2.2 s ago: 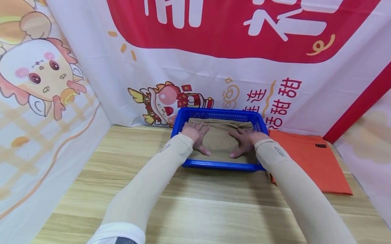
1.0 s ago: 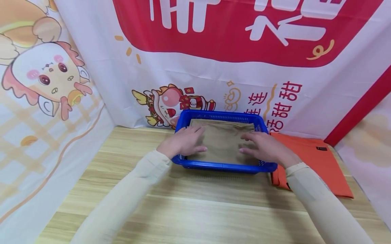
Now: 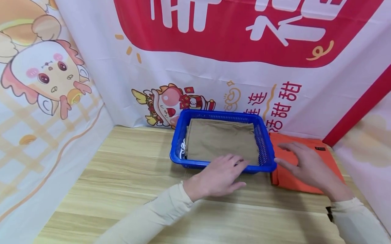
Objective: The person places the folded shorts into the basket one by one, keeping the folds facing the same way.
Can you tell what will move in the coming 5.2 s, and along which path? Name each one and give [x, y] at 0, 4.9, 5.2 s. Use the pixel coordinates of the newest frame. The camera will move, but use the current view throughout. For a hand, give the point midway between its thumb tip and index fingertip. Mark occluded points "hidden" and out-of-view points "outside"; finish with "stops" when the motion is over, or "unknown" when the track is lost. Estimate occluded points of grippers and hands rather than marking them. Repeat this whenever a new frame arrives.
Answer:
folded orange shorts: [310, 165] [320, 195] [319, 192]
left hand: [245, 173] [294, 185] [295, 182]

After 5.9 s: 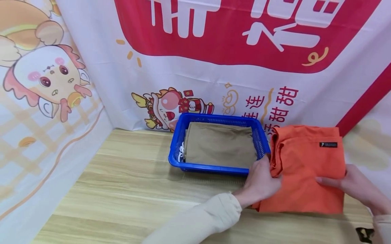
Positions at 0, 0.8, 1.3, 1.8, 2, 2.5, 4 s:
folded orange shorts: [304, 170] [264, 140] [241, 127] [228, 128] [226, 131] [225, 137] [222, 141]
left hand: [275, 167] [230, 135] [210, 120] [201, 122] [200, 125] [201, 132] [199, 137]
right hand: [312, 172] [283, 146] [260, 132] [246, 131] [244, 134] [243, 140] [241, 144]

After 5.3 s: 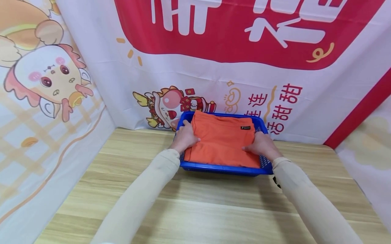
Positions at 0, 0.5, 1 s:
left hand: [190, 129] [206, 131] unknown
right hand: [244, 144] [235, 141] unknown

